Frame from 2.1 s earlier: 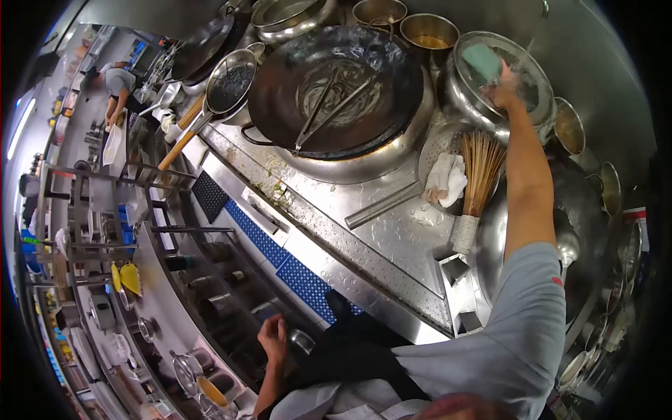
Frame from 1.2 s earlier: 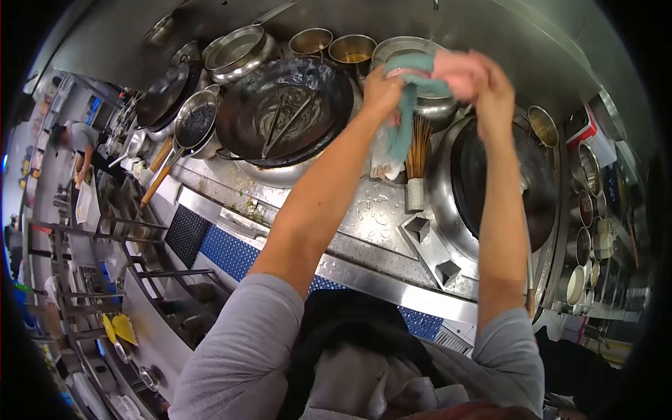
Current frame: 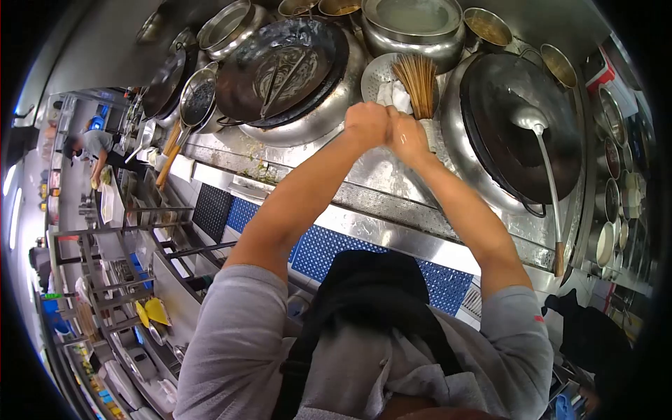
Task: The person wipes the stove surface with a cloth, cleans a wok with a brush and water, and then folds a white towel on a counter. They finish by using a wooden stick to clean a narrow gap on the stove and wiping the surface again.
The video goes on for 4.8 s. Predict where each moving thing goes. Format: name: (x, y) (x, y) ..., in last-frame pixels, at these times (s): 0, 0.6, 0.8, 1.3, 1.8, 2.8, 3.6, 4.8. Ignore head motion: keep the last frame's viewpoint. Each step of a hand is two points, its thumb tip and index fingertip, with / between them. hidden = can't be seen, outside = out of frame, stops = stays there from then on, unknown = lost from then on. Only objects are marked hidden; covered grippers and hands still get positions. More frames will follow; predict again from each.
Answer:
teal and pink cloth bundle: (388, 126) (414, 149) (392, 128) (406, 120) (388, 135) (385, 146) (401, 176) outside
left hand: (381, 135)/(378, 119) (386, 127)/(398, 114) (384, 129)/(382, 115) (373, 152)/(392, 106) (383, 139)/(376, 127) (376, 155)/(373, 140) (377, 158)/(386, 148) outside/(300, 406)
right hand: (388, 134)/(388, 117) (388, 147)/(386, 141) (391, 138)/(387, 119) (400, 127)/(397, 120) (384, 142)/(385, 121) (378, 158)/(377, 132) (373, 182)/(376, 181) (295, 410)/(294, 410)

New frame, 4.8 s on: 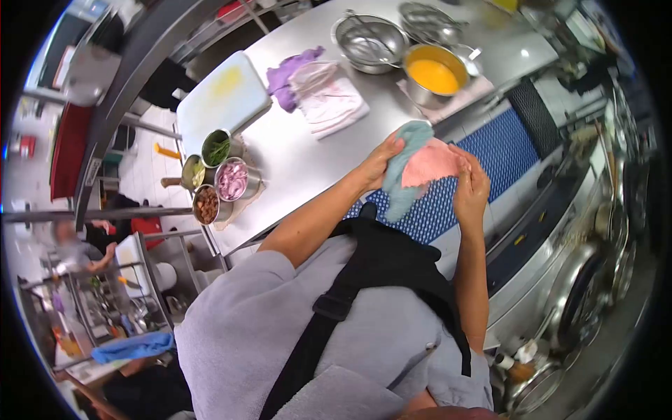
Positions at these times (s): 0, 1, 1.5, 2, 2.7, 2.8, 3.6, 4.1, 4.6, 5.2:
teal and pink cloth bundle: (416, 166) (259, 150) (329, 110) (379, 112) hidden hidden hidden hidden hidden hidden
purple cloth: (288, 76) (432, 187) (474, 231) (519, 285) (542, 272) (527, 284) (577, 220) (484, 317) (436, 362) (337, 395)
steel wok stand: (572, 233) (572, 233) (572, 233) (572, 233) (564, 229) (561, 229) (595, 224) (583, 228) stops
left hand: (406, 142)/(423, 139) (287, 141)/(279, 131) (366, 112)/(359, 88) (509, 186)/(515, 180) (570, 225)/(566, 223) (567, 225)/(564, 227) (605, 216)/(603, 222) (596, 225)/(591, 228) (543, 217)/(543, 214) (495, 229)/(496, 228)
right hand: (461, 163)/(451, 152) (268, 50)/(267, 41) (477, 232)/(482, 227) (508, 274)/(522, 286) (525, 268)/(541, 267) (511, 280)/(528, 281) (565, 218)/(575, 219) (479, 303)/(486, 320) (434, 346)/(434, 362) (344, 389)/(333, 397)

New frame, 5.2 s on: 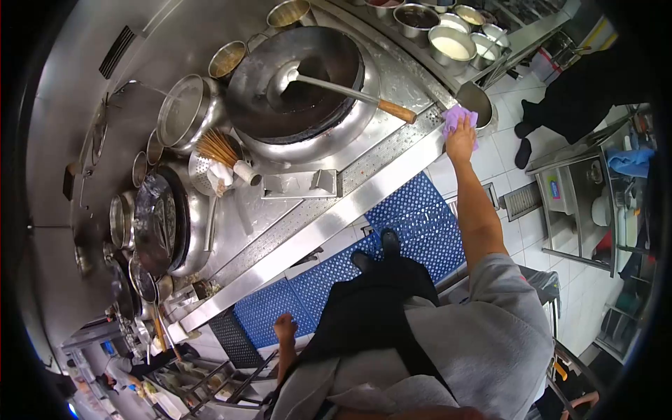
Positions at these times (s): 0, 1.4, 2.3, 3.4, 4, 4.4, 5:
purple cloth: (459, 125) (362, 30) (437, 138) (454, 141) (242, 263) (237, 236) (236, 216)
long steel ladle with wooden grip: (338, 89) (338, 89) (338, 89) (338, 89) (326, 82) (197, 100) (193, 163)
left hand: (296, 316)/(293, 314) (366, 314)/(362, 316) (360, 334)/(363, 333) (341, 330)/(340, 328) (228, 257)/(231, 249) (224, 236)/(226, 236) (217, 199)/(216, 199)
right hand: (450, 129)/(461, 116) (359, 32)/(354, 22) (437, 150)/(436, 132) (458, 151)/(451, 135) (381, 105)/(376, 91) (215, 124)/(213, 114) (201, 174)/(202, 178)

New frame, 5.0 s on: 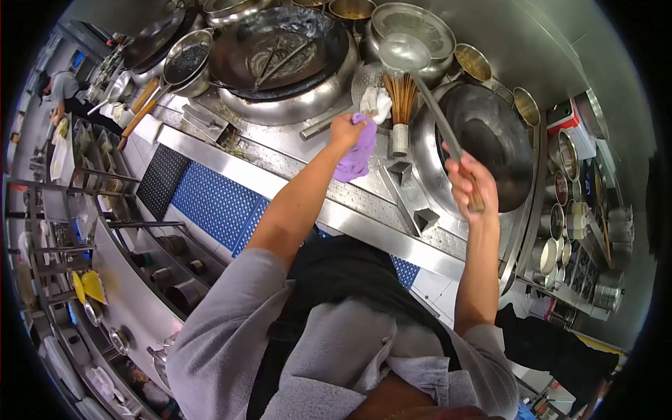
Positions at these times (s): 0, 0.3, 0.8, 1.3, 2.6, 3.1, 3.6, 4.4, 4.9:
purple cloth: (356, 150) (357, 155) (356, 148) (363, 143) (364, 145) (355, 157) (363, 160) (363, 162) (371, 147)
long steel ladle with wooden grip: (435, 110) (436, 154) (441, 63) (452, 101) (499, 180) stops
left hand: (365, 122)/(359, 117) (372, 121)/(362, 120) (353, 157)/(345, 154) (370, 122)/(371, 117) (372, 147)/(370, 132) (357, 149)/(349, 147) (355, 152)/(370, 140) (347, 174)/(368, 154) (356, 147)/(358, 144)
right hand: (466, 157)/(453, 150) (453, 225)/(454, 198) (442, 86)/(443, 83) (481, 139)/(464, 129) (362, 134)/(367, 127) (356, 149)/(350, 145) (353, 162)/(347, 157) (360, 162)/(358, 159) (361, 156)/(364, 161)

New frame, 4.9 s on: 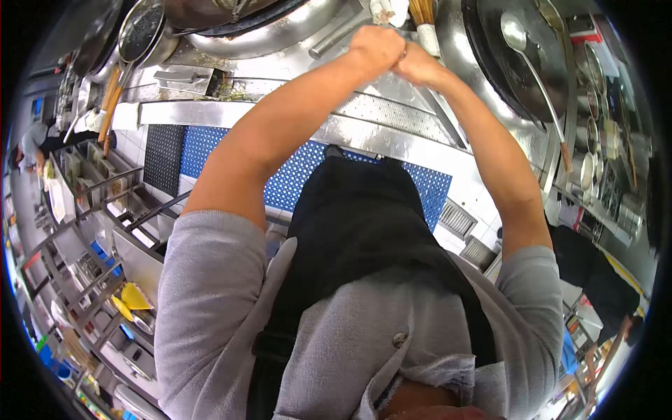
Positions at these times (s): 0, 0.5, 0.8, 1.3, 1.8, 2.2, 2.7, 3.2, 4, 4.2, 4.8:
purple cloth: (403, 52) (385, 68) (497, 187) (506, 178) (272, 123) (191, 120) (249, 218) (318, 305) (316, 375) (321, 381) (321, 381)
left hand: (386, 55)/(386, 51) (386, 86)/(400, 50) (350, 120)/(343, 95) (266, 242)/(267, 239) (257, 232)/(253, 226) (271, 254)/(270, 252) (334, 290)/(331, 290) (346, 321)/(343, 320) (405, 351)/(402, 350) (394, 365)/(391, 366) (378, 372)/(380, 381)
right hand: (392, 65)/(397, 70) (398, 91)/(402, 60) (493, 196)/(490, 190) (494, 187)/(509, 172) (278, 149)/(266, 115) (198, 135)/(179, 118) (166, 134)/(162, 133) (318, 309)/(316, 308) (327, 375)/(323, 377) (347, 391)/(342, 389) (341, 375)/(335, 380)

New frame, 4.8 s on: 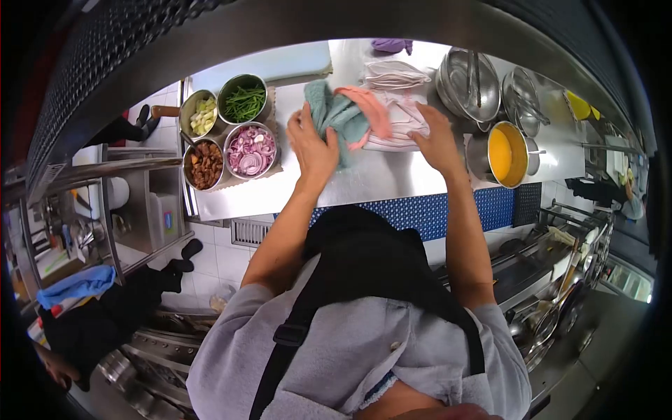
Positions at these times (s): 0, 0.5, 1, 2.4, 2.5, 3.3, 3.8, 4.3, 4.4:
teal and pink cloth bundle: (344, 118) (334, 118) (323, 126) stops
white towel with red print: (398, 126) (405, 152) (407, 168) (394, 115) (398, 118) (503, 268) (516, 287) (456, 289) (451, 299)
left hand: (331, 132)/(307, 106) (368, 144)/(363, 120) (401, 187)/(408, 160) (354, 64)/(369, 44) (333, 64)/(347, 45) unknown
right hand: (412, 129)/(415, 107) (429, 196)/(432, 188) (439, 192)/(440, 183) (452, 131)/(458, 124) (460, 133)/(465, 128) (546, 317)/(549, 318) (481, 372)/(489, 361) (463, 375)/(466, 367) (473, 375)/(476, 367)

